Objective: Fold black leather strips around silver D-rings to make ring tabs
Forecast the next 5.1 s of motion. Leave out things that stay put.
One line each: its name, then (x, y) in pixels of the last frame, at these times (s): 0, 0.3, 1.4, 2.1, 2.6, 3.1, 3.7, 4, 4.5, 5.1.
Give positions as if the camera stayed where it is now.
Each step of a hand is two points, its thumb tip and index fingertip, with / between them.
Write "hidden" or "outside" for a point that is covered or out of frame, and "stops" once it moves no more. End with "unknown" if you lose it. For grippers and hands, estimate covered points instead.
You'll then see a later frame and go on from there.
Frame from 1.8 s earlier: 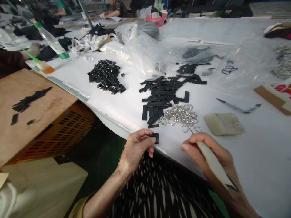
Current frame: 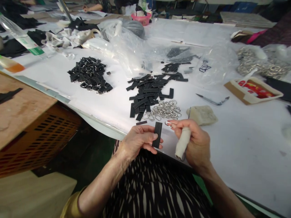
awl with white wrapped handle: (184, 139) (181, 146) (183, 150) (174, 159) (177, 147) (177, 145) (177, 145) (176, 146) (176, 145) (174, 144)
black leather strip: (157, 135) (163, 142) (159, 136) (156, 134) (159, 133) (159, 133) (160, 135) (160, 135) (158, 134) (157, 134)
silver D-ring: (168, 124) (166, 128) (159, 134) (157, 136) (161, 137) hidden hidden hidden hidden hidden
left hand: (160, 137)/(162, 135) (168, 143)/(168, 137) (161, 136)/(162, 129) (157, 132)/(155, 134) (160, 134)/(163, 135) (162, 136)/(165, 136) (163, 138)/(163, 142) (164, 137)/(167, 137) (163, 137)/(165, 138) (161, 135)/(163, 136)
right hand: (177, 130)/(177, 130) (172, 135)/(174, 137) (171, 139)/(172, 142) (165, 144)/(164, 151) (165, 137)/(169, 136) (165, 136)/(170, 136) (165, 136)/(170, 138) (164, 137)/(168, 138) (163, 137)/(169, 138) (162, 136)/(166, 137)

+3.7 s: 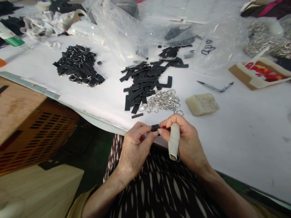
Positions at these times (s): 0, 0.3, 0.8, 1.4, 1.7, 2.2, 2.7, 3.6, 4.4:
awl with white wrapped handle: (174, 138) (173, 139) (173, 138) (170, 137) (170, 137) (181, 138) (268, 130) (253, 111) (245, 124)
silver D-ring: hidden hidden hidden hidden hidden (154, 131) (157, 130) (165, 133) (160, 134)
left hand: (158, 132)/(159, 135) (160, 130)/(164, 130) (159, 130)/(162, 130) (157, 128)/(159, 129) (157, 128)/(159, 129) (155, 127)/(155, 129) (158, 127)/(157, 129) (167, 129)/(159, 126) (160, 129)/(160, 131)
right hand: (161, 129)/(166, 131) (160, 130)/(164, 131) (159, 130)/(165, 131) (158, 129)/(162, 130) (157, 129)/(161, 130) (163, 128)/(170, 130) (231, 115)/(224, 115) (220, 101)/(224, 109) (204, 117)/(211, 125)

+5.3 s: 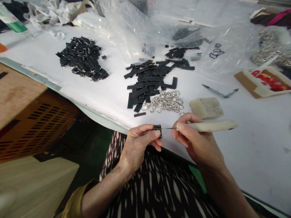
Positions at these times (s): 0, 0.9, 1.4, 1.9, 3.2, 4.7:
awl with white wrapped handle: (206, 127) (197, 147) (182, 142) (181, 141) (170, 143) (182, 134)
right hand: (176, 124)/(180, 129) (171, 129)/(172, 128) (162, 131)/(164, 129) (163, 131)/(165, 130) (162, 133)/(162, 135) (161, 129)/(165, 126)

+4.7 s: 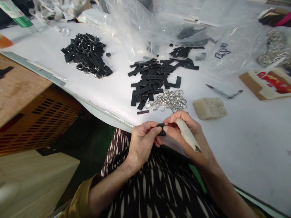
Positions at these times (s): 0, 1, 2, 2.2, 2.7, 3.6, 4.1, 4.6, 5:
awl with white wrapped handle: (186, 132) (184, 134) (185, 133) (186, 133) (186, 134) (212, 135) (209, 134) (210, 136) (213, 133)
black leather strip: (161, 128) (160, 128) (160, 127) (159, 127) (160, 128) (157, 126) (156, 127) (155, 127) (157, 129)
left hand: (161, 127)/(164, 131) (164, 127)/(166, 129) (163, 127)/(165, 130) (163, 127)/(165, 130) (163, 127)/(165, 131) (160, 126)/(159, 128) (159, 126)/(157, 129) (158, 127)/(157, 130) (158, 129)/(159, 131)
right hand: (165, 126)/(170, 124) (165, 126)/(169, 126) (164, 125)/(170, 125) (164, 125)/(170, 125) (164, 126)/(170, 126) (182, 125)/(182, 130) (179, 125)/(179, 130) (178, 126)/(179, 131) (180, 126)/(181, 131)

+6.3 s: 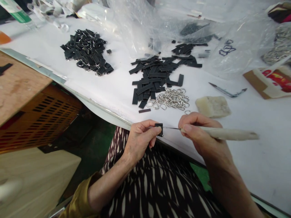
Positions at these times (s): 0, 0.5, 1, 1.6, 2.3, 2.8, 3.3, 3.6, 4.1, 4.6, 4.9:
awl with white wrapped handle: (216, 133) (221, 123) (199, 139) (186, 140) (189, 132) (189, 134) (234, 143) (257, 149) (220, 134) (214, 123) (213, 121)
left hand: (162, 127)/(162, 131) (162, 128)/(162, 132) (160, 126)/(159, 129) (160, 126)/(161, 130) (162, 127)/(162, 125) (162, 126)/(161, 124) (162, 124)/(160, 122) (163, 126)/(161, 120) (162, 128)/(159, 118) (162, 127)/(163, 123) (164, 130)/(164, 128)
right hand: (182, 125)/(184, 131) (190, 114)/(192, 127) (174, 124)/(173, 123) (166, 126)/(167, 125) (165, 124)/(170, 121) (166, 124)/(170, 122) (199, 125)/(192, 121) (210, 132)/(194, 129) (183, 123)/(185, 129) (183, 120)/(185, 126) (182, 120)/(185, 126)

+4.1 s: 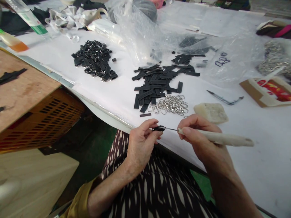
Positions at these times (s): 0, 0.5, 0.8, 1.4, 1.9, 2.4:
awl with white wrapped handle: (214, 137) (209, 128) (207, 125) (219, 127) (213, 143) (182, 144)
black leather strip: (159, 129) (161, 131) (163, 133) (166, 137) (158, 130) (158, 130)
left hand: (161, 131)/(159, 122) (161, 130)/(162, 127) (163, 133)/(163, 131) (164, 135)/(165, 135) (158, 128)/(155, 127) (157, 127)/(155, 127)
right hand: (181, 127)/(182, 133) (180, 124)/(182, 130) (180, 124)/(182, 130) (191, 121)/(197, 133) (182, 125)/(182, 120) (164, 131)/(166, 131)

